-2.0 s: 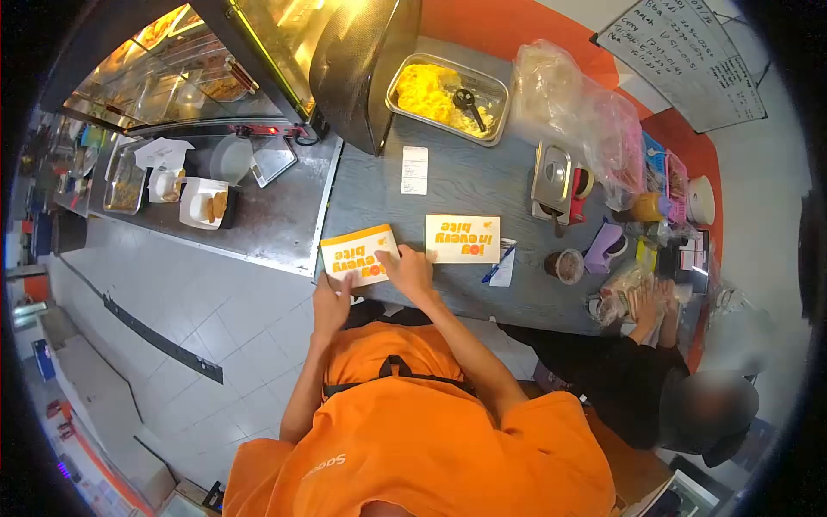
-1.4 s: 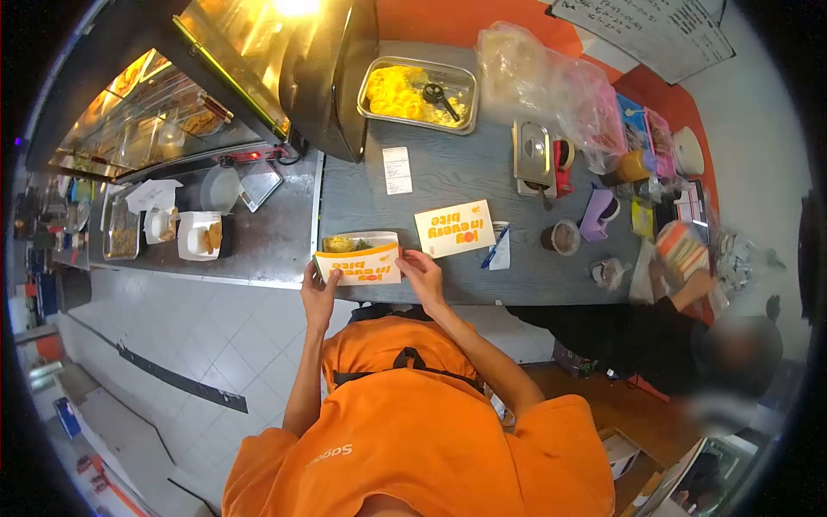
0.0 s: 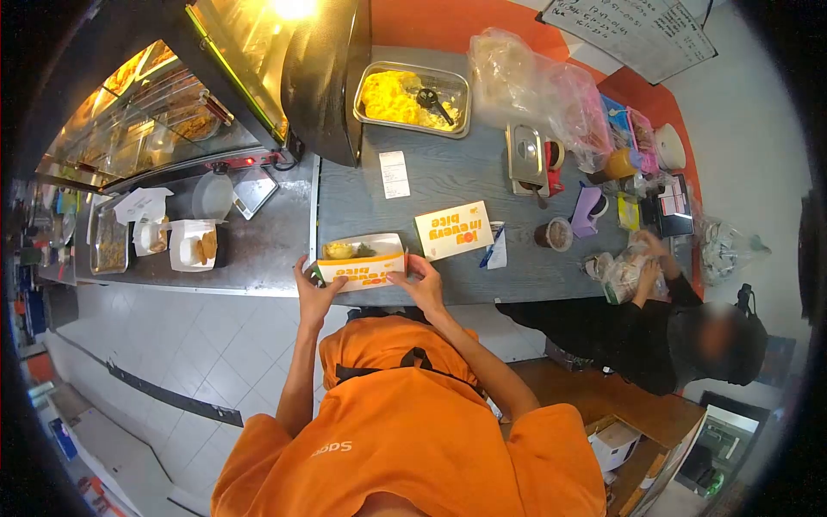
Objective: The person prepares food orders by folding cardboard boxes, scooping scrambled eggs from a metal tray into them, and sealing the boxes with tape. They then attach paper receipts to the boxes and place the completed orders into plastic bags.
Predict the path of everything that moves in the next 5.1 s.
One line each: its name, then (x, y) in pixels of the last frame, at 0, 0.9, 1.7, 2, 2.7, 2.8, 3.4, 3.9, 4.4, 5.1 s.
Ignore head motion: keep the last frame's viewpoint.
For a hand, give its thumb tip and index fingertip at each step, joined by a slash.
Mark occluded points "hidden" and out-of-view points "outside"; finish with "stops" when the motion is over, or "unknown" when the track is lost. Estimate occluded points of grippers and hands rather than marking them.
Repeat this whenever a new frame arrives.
printed cardboard meal box: (360, 262) (362, 260) (374, 265) (376, 266) (386, 257) (388, 256) (388, 255) (380, 258) (366, 259) (462, 226)
left hand: (344, 276)/(308, 257) (338, 256)/(329, 276) (378, 275)/(350, 243) (358, 250)/(350, 242) (357, 243)/(355, 242) (358, 242)/(356, 241) (358, 241)/(357, 242) (364, 243)/(364, 229) (360, 242)/(358, 237) (400, 174)/(382, 168)
right hand: (389, 276)/(407, 257) (390, 252)/(403, 266) (377, 262)/(391, 243) (385, 250)/(394, 240) (559, 177)/(553, 180) (567, 185)/(559, 186) (564, 195)/(569, 197) (376, 234)/(387, 211) (372, 268)/(365, 219) (470, 251)/(464, 200)

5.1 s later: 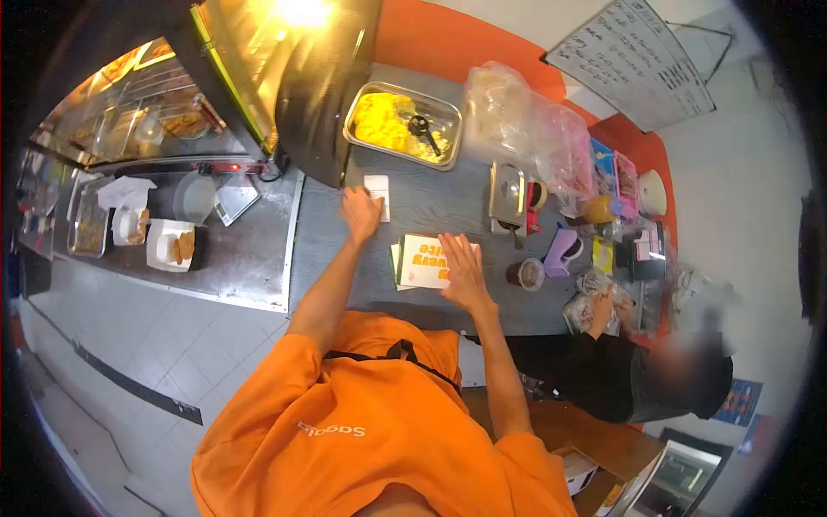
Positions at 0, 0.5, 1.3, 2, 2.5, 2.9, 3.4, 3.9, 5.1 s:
white label backing sheet: (377, 198) (365, 227) (391, 267) (398, 280) (397, 289) (384, 279) (385, 276) (385, 271) (400, 287)
small white order sticker: hidden hidden hidden hidden hidden (486, 256) (466, 251) hidden hidden
left hand: (381, 201)/(365, 192) (370, 229)/(356, 209) (388, 260)/(387, 256) (400, 268)/(403, 261) (402, 274)/(406, 270) (378, 269)/(379, 268) (378, 267)/(379, 266) (376, 264)/(380, 262) (392, 273)/(400, 274)
right hand: (441, 286)/(441, 238) (428, 282)/(449, 246) (402, 272)/(403, 257) (414, 271)/(418, 258) (413, 275)/(414, 267) (483, 252)/(483, 250) (459, 261)/(463, 256) (466, 269)/(472, 259) (409, 290)/(416, 278)

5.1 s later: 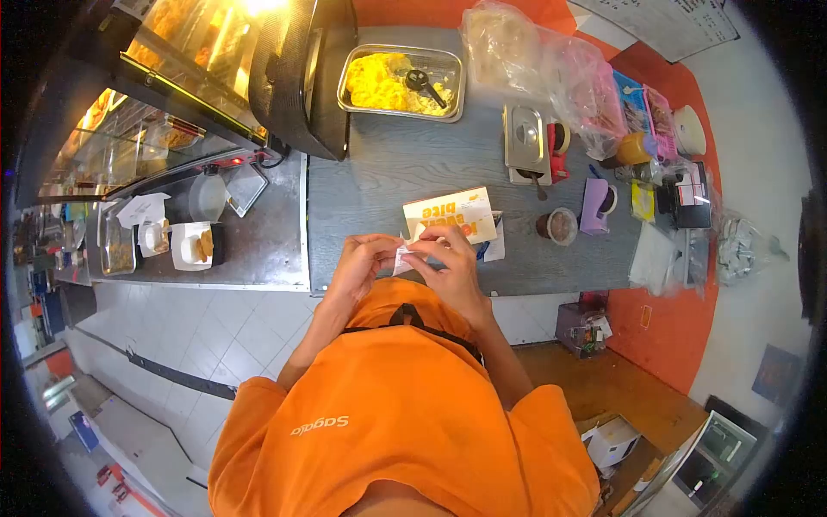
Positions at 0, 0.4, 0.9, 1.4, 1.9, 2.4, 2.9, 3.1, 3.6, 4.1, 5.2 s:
white label backing sheet: (404, 256) (407, 253) (370, 240) (372, 239) (372, 236) (371, 236) (377, 240) (374, 242) (375, 244) (375, 244) (367, 259)
small white order sticker: hidden (411, 234) (436, 232) (439, 221) stops
small white order sticker: hidden hidden (373, 258) (376, 257) (376, 256) (375, 256) (376, 259) (374, 259) (375, 259) (376, 259) (408, 270)
left hand: (391, 243)/(402, 242) (393, 240)/(399, 242) (350, 222)/(356, 222) (351, 223)/(356, 223) (352, 221)/(356, 222) (350, 220)/(354, 221) (356, 219)/(360, 222) (359, 221)/(360, 224) (363, 221)/(365, 225) (366, 222)/(365, 228) (349, 239)/(349, 234)
right hand: (407, 260)/(413, 247) (411, 255)/(417, 249) (445, 230)/(444, 220) (445, 217)/(446, 187) (442, 217)/(446, 189) (446, 213)/(453, 197) (382, 266)/(379, 246) (381, 267)/(377, 246) (381, 268)/(378, 250) (383, 268)/(377, 250) (412, 272)/(411, 257)

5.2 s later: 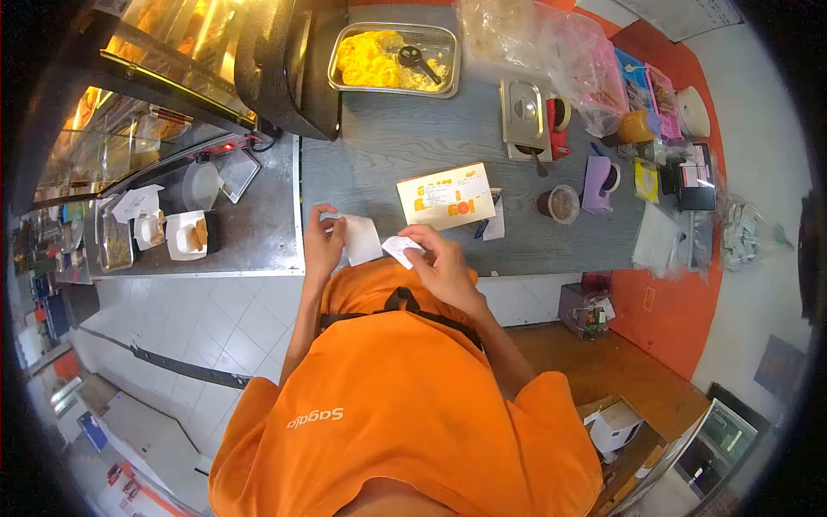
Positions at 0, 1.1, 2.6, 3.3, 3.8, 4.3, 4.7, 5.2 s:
white label backing sheet: (360, 239) (422, 249) hidden hidden hidden (415, 267) (458, 300) hidden
small white order sticker: (402, 249) (434, 226) (440, 217) stops
left hand: (342, 219)/(342, 214) (423, 224)/(417, 226) (432, 216)/(412, 217) (429, 215)/(407, 215) (424, 214)/(410, 213) (414, 251)/(408, 240) (452, 308)/(456, 299) (500, 253)/(502, 242)
right hand: (406, 252)/(404, 236) (449, 227)/(456, 212) (457, 216)/(468, 205) (467, 215)/(482, 212) (462, 226)/(465, 211) (450, 258)/(444, 244) (476, 279)/(462, 281) (595, 316)/(586, 312)

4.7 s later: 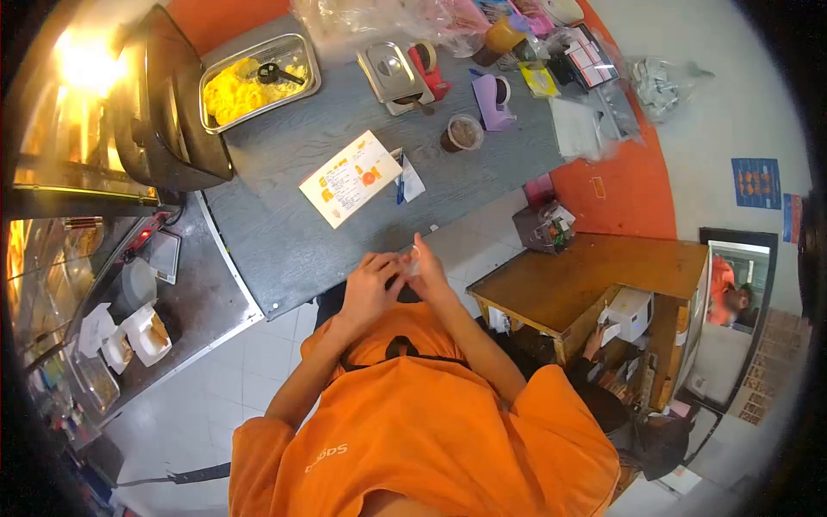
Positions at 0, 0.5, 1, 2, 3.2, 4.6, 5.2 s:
white paper receipt: (408, 178) (408, 178) (418, 184) (438, 196) (352, 181) (376, 152) (376, 152)
open box of rice and fried chicken: (147, 335) (147, 335) (147, 335) (147, 335) (147, 335) (149, 335) (195, 306)
open box of rice and fried chicken: (116, 350) (116, 350) (116, 350) (116, 350) (116, 350) (125, 336) (133, 337)
left hand: (403, 273)/(401, 263) (426, 203)/(422, 192) (423, 206)/(419, 188) (440, 211)/(438, 198) (374, 195)/(344, 179) (107, 355)/(103, 356) (116, 362)/(125, 366)
right hand: (417, 240)/(405, 248) (552, 220)/(541, 221) (535, 205)/(531, 205) (442, 93)/(442, 94) (384, 170)/(388, 123) (166, 327)/(170, 313) (231, 299)/(226, 280)

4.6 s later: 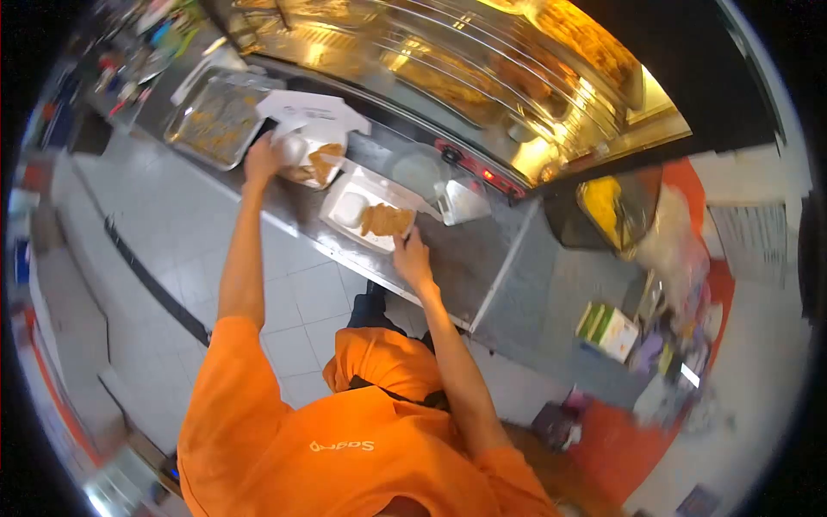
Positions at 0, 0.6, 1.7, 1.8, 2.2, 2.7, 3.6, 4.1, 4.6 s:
white paper receipt: (308, 109) hidden (603, 321) (624, 315) (654, 294) (587, 239) (592, 230) (619, 251) (597, 297)
open box of rice and fried chicken: (371, 213) (463, 274) (563, 304) stops
open box of rice and fried chicken: (308, 155) (318, 169) (494, 287) stops
black serving spoon: (621, 223) (621, 223) (621, 223) (621, 223) (621, 223) (620, 214) (622, 223) (636, 227) (623, 326)
left hand: (281, 140)/(269, 132) (280, 159)/(273, 170) (603, 310)/(599, 304) (628, 310)/(622, 305) (656, 281)/(656, 290) (590, 222)/(591, 229) (595, 218)/(595, 228) (619, 234)/(618, 238) (591, 282)/(587, 283)
right hand: (395, 233)/(406, 229) (487, 305)/(495, 290) (603, 341)/(595, 332) (612, 335)/(601, 330) (647, 320)/(630, 325) (622, 223)/(623, 224) (624, 232)/(622, 230) (641, 235)/(636, 232) (632, 342)/(624, 334)

